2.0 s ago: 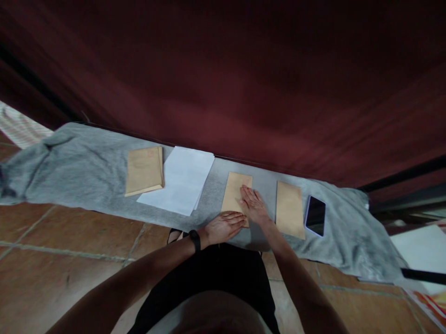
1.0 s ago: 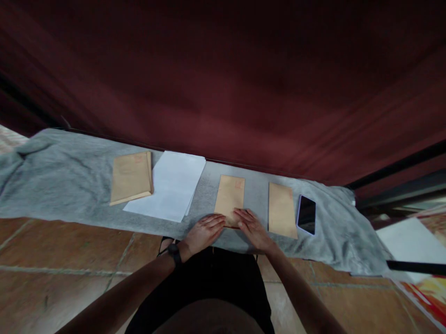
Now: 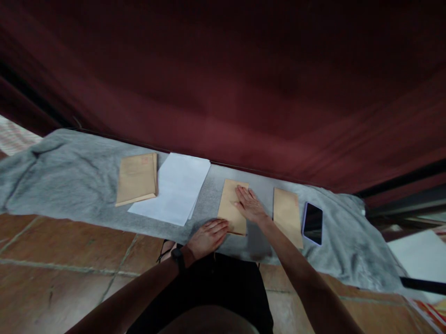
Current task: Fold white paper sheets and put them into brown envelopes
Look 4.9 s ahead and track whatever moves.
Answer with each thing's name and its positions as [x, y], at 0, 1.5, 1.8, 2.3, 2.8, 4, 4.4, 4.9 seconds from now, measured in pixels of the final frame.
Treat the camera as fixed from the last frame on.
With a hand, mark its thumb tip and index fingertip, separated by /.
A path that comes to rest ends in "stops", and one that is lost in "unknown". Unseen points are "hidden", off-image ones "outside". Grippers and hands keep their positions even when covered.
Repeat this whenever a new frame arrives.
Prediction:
left hand: [225, 236]/[231, 229] [222, 234]/[231, 230] [221, 236]/[231, 234] [221, 239]/[231, 234] [221, 238]/[231, 234] [222, 237]/[231, 234] [222, 238]/[230, 234] [219, 242]/[222, 228]
right hand: [236, 204]/[236, 190] [235, 235]/[228, 224] [238, 237]/[230, 226] [242, 250]/[240, 233] [242, 222]/[241, 207] [232, 226]/[232, 209] [228, 243]/[230, 223] [237, 248]/[240, 229]

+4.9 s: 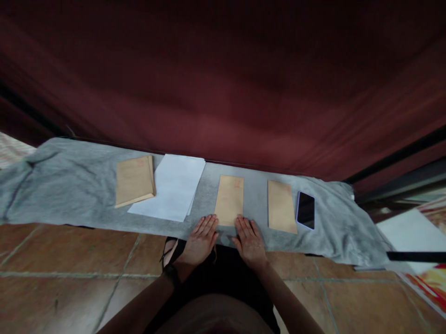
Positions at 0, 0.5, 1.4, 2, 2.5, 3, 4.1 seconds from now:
left hand: [217, 234]/[220, 221] [240, 234]/[237, 215] [243, 194]/[244, 182] [241, 208]/[245, 199] [238, 236]/[239, 218] [228, 239]/[230, 220] [216, 232]/[219, 219]

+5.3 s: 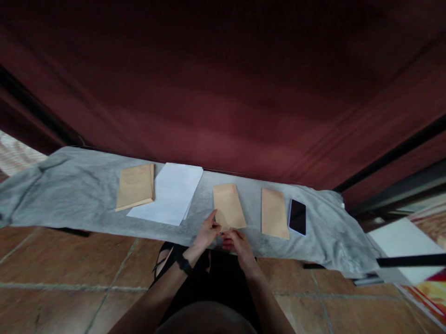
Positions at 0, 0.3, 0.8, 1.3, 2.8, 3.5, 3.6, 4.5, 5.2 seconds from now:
left hand: [221, 227]/[219, 211] [213, 225]/[216, 214] [233, 201]/[234, 191] [235, 206]/[237, 196] [229, 254]/[232, 233] [214, 237]/[224, 231] [214, 236]/[225, 231] [223, 248]/[227, 232] [225, 248]/[229, 232]
right hand: [230, 229]/[222, 235] [232, 238]/[230, 225] [230, 240]/[230, 224] [230, 239]/[230, 225] [227, 239]/[226, 224] [234, 234]/[235, 222] [235, 234]/[234, 222] [231, 238]/[231, 223] [229, 206]/[230, 196]

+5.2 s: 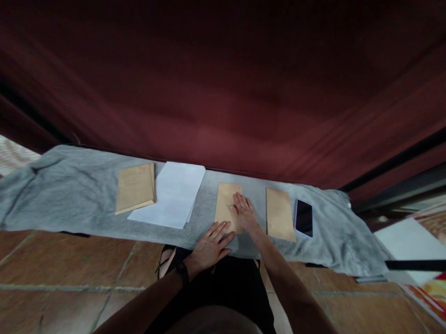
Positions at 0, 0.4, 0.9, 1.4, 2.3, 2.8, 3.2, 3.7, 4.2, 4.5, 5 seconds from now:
left hand: [231, 251]/[234, 234] [230, 250]/[236, 234] [229, 248]/[236, 234] [230, 248]/[236, 233] [229, 244]/[234, 232] [239, 212]/[239, 200] [243, 198]/[242, 187] [242, 210]/[244, 199] [237, 236]/[241, 222] [231, 252]/[233, 232] [225, 250]/[230, 234]
right hand: [233, 207]/[234, 196] [231, 210]/[234, 198] [232, 198]/[237, 188] [231, 208]/[236, 197] [234, 247]/[236, 230] [233, 247]/[236, 229] [233, 247]/[237, 228] [233, 247]/[236, 228] [234, 247]/[236, 230] [237, 247]/[239, 231] [229, 249]/[230, 233]

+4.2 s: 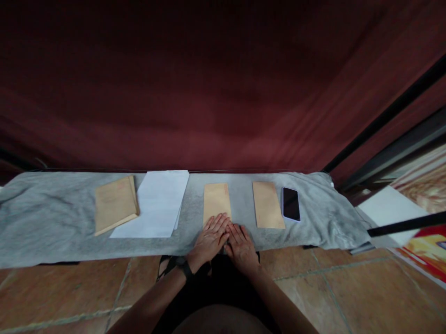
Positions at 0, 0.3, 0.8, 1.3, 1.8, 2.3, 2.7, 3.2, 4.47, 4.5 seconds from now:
left hand: [227, 235]/[230, 220] [222, 251]/[223, 231] [216, 251]/[220, 233] [221, 255]/[218, 235] [221, 258]/[219, 235] [219, 259]/[218, 235] [214, 257]/[211, 235] [227, 229]/[224, 214] [230, 222]/[233, 210] [230, 223]/[233, 211]
right hand: [225, 246]/[226, 229] [228, 245]/[228, 229] [219, 249]/[219, 232] [230, 248]/[229, 233] [230, 248]/[228, 234] [221, 252]/[219, 235] [231, 248]/[229, 232] stops

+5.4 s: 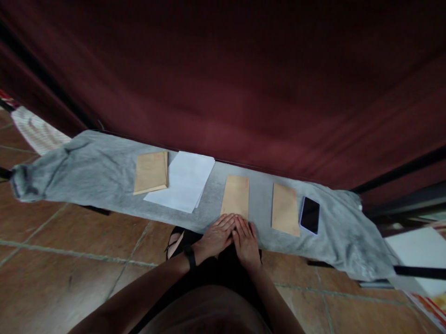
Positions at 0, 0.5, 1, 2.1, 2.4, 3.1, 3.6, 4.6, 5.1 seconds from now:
brown paper envelope: [236, 198] [236, 198] [236, 198] [235, 199] [235, 198] [235, 196] [236, 196] [237, 196] [255, 200]
left hand: [235, 236]/[238, 220] [229, 239]/[232, 222] [222, 237]/[225, 221] [225, 229]/[237, 220] [226, 224]/[236, 220] [226, 220]/[233, 217] [223, 222]/[233, 217] [231, 211]/[230, 206] [242, 209]/[243, 199]
right hand: [236, 234]/[235, 219] [244, 237]/[243, 223] [247, 237]/[246, 224] [242, 226]/[240, 218] [241, 223]/[237, 217] [243, 224]/[236, 216] [248, 228]/[240, 216] [244, 226]/[242, 212] [251, 220]/[246, 222]

